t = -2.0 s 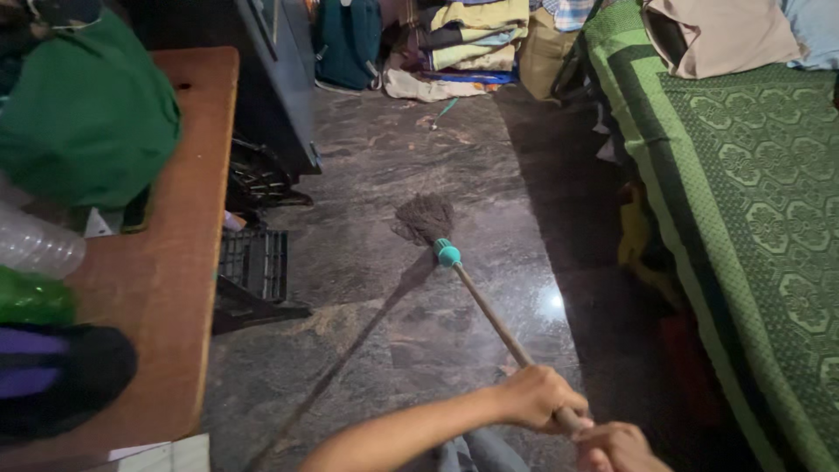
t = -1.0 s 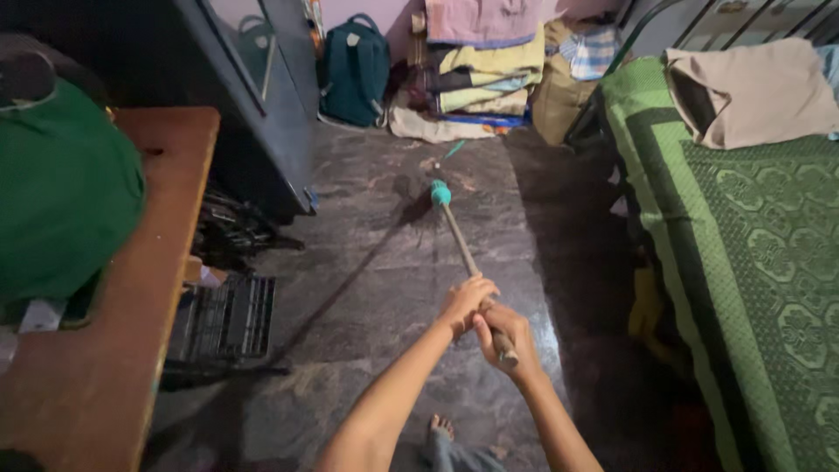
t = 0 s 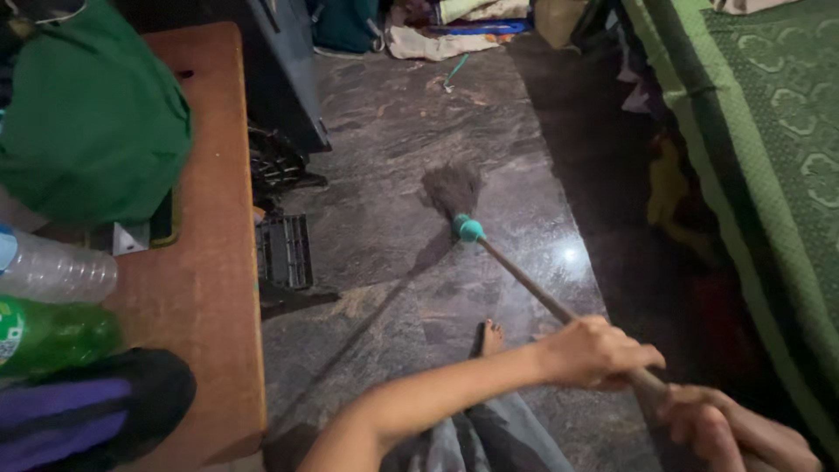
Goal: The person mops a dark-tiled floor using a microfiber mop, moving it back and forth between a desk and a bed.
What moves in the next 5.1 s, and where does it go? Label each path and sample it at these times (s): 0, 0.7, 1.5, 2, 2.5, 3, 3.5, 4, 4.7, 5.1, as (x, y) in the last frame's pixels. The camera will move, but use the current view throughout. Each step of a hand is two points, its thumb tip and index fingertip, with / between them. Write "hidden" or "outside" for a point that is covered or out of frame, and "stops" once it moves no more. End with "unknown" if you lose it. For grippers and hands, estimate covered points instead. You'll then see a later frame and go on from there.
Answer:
string mop with teal wringer: (522, 278) (513, 221) (483, 127) (545, 254) (549, 274) (521, 163) (545, 166) (516, 114) (539, 143) (535, 120)
left hand: (635, 388)/(653, 366) (594, 330)/(592, 321) (511, 201)/(517, 187) (660, 359)/(683, 338) (656, 409)/(684, 392) (557, 220)/(567, 212) (546, 185)/(543, 175) (555, 15)/(543, 12) (635, 72)/(627, 54) (678, 120)/(670, 97)
right hand: (714, 403)/(689, 398) (621, 340)/(611, 349) (505, 196)/(504, 196) (768, 371)/(734, 364) (772, 404)/(734, 387) (599, 218)/(588, 234) (651, 150)/(654, 159) (534, 178)/(553, 155) (538, 132)/(548, 121) (581, 110)/(583, 109)

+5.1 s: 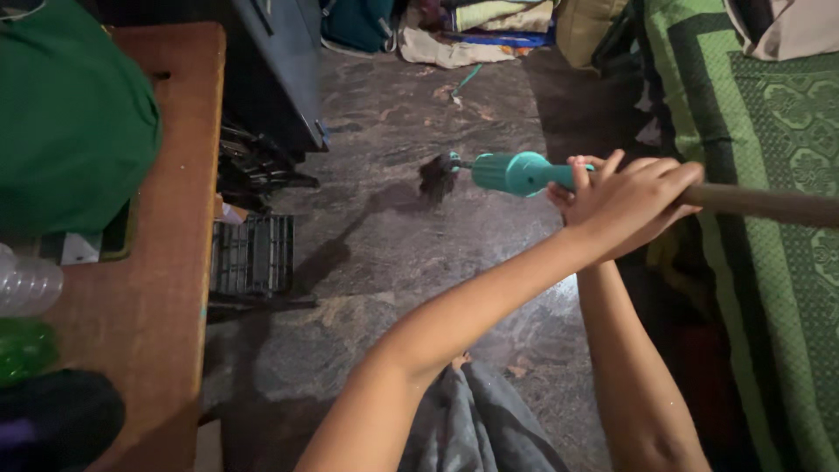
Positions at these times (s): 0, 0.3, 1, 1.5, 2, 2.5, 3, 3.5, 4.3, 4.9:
string mop with teal wringer: (524, 174) (509, 234) (471, 386) (461, 420) (475, 256) (473, 154) (466, 308) (495, 440) (422, 249) (466, 329)
left hand: (688, 210)/(681, 180) (622, 292)/(626, 243) outside/(565, 463) outside (522, 380)/(537, 363) (513, 246)/(519, 230) (548, 434)/(536, 411) outside (479, 325)/(488, 312) (579, 440)/(598, 420)
right hand: (579, 166)/(582, 162) (563, 232)/(550, 222) outside outside (512, 384)/(515, 396) (495, 236)/(502, 253) (530, 440)/(532, 454) outside (475, 337)/(466, 349) (610, 467)/outside

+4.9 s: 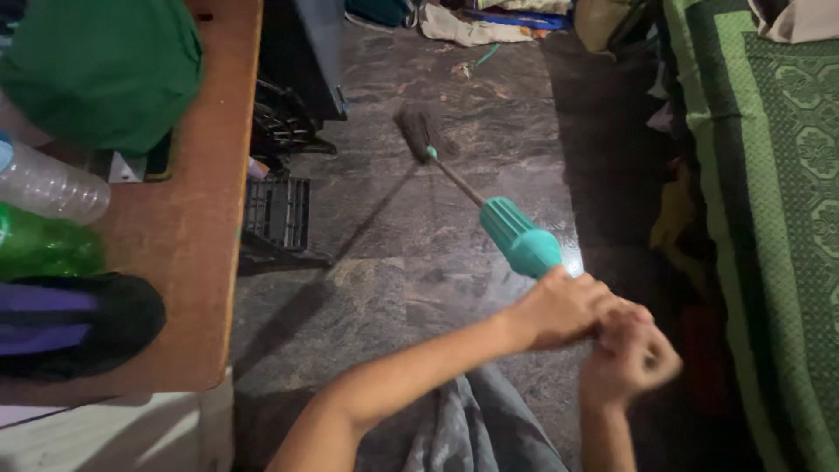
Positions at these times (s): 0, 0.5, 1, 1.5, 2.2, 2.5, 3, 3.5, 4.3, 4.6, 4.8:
string mop with teal wringer: (505, 223) (478, 242) (451, 128) (486, 174) (494, 207) (447, 160) (435, 147) (527, 273) (439, 136) (435, 134) (453, 173)
left hand: (602, 319)/(619, 301) (569, 360)/(569, 332) (491, 204)/(493, 189) (564, 266)/(567, 248) (611, 289)/(623, 269) (520, 222)/(521, 209) (497, 218)/(504, 204) (699, 403)/(731, 377) (508, 200)/(508, 190) (495, 200)/(495, 187) (536, 248)/(533, 237)
right hand: (633, 321)/(611, 343) (574, 358)/(558, 366) (483, 196)/(489, 209) (582, 250)/(570, 260) (665, 274)/(634, 292) (531, 197)/(523, 211) (499, 205)/(493, 210) (768, 387)/(735, 391) (506, 179)/(499, 194) (484, 186)/(487, 200) (523, 239)/(523, 248)

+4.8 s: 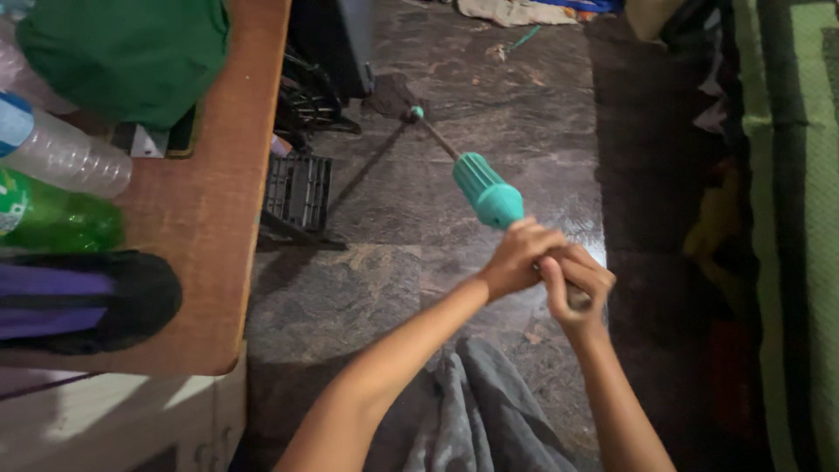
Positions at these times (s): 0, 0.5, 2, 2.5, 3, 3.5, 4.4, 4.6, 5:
string mop with teal wringer: (477, 177) (510, 303) (540, 274) (521, 267) (500, 162) (544, 214) (580, 254) (585, 214) (578, 122)
left hand: (561, 261)/(559, 251) (648, 465)/(676, 443) (637, 411)/(653, 387) (585, 410)/(579, 387) (525, 235)/(537, 219) (597, 322)/(612, 303) (621, 391)/(616, 368) (601, 326)/(600, 304) (573, 205)/(580, 196)
right hand: (550, 257)/(549, 266) (667, 463)/(656, 469) (682, 401)/(652, 416) (601, 420)/(586, 423) (517, 221)/(519, 234) (601, 309)/(597, 319) (638, 376)/(635, 394) (601, 294)/(600, 309) (551, 195)/(559, 206)

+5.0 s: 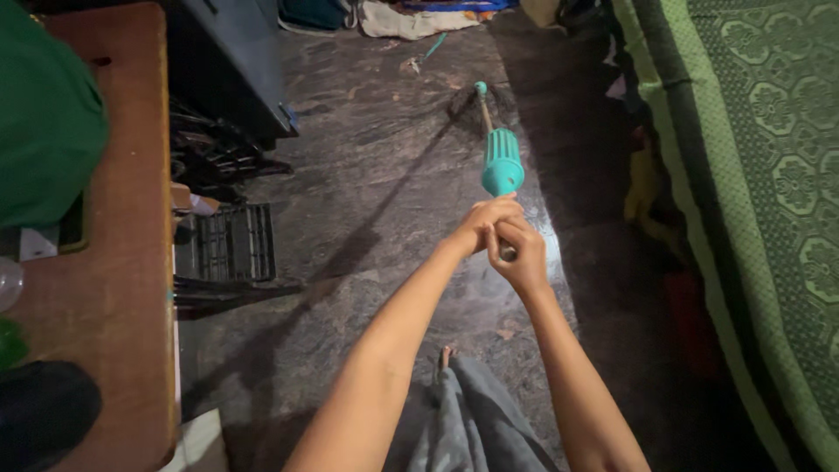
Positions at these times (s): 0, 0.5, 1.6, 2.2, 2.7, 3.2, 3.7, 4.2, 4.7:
string mop with teal wringer: (501, 148) (555, 263) (540, 158) (569, 199) (576, 366) (586, 239) (573, 108) (583, 198) (598, 333)
left hand: (516, 227)/(521, 216) (605, 381)/(612, 365) (563, 248)/(569, 240) (602, 297)/(604, 289) outside (614, 373)/(625, 359) (577, 196)/(582, 185) (611, 302)/(612, 295) outside
right hand: (488, 228)/(497, 237) (604, 374)/(601, 383) (566, 229)/(567, 241) (597, 290)/(599, 294) outside (658, 360)/(641, 376) (573, 175)/(574, 184) (611, 295)/(612, 306) outside

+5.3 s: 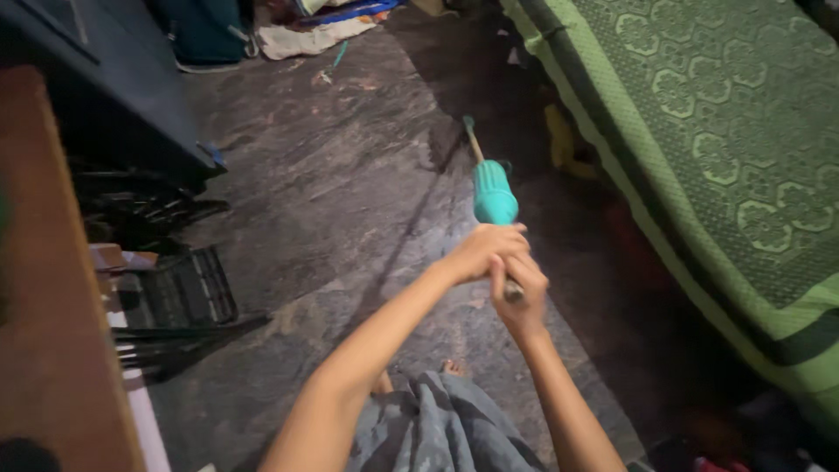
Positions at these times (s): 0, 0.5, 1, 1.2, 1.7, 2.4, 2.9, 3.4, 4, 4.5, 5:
string mop with teal wringer: (492, 182) (511, 199) (506, 378) (513, 373) (527, 230) (534, 205) (560, 356) (549, 305) (533, 179) (546, 225) (526, 390)
left hand: (514, 272)/(522, 261) (541, 299)/(545, 289) outside outside (549, 311)/(551, 301) (539, 286)/(545, 279) outside (595, 458)/(609, 445) (538, 259)/(540, 256) (549, 323)/(548, 317) outside
right hand: (496, 259)/(498, 270) (524, 290)/(526, 299) outside outside (542, 301)/(541, 316) (527, 286)/(529, 289) outside (624, 470)/outside (522, 257)/(526, 262) (531, 328)/(539, 332) outside

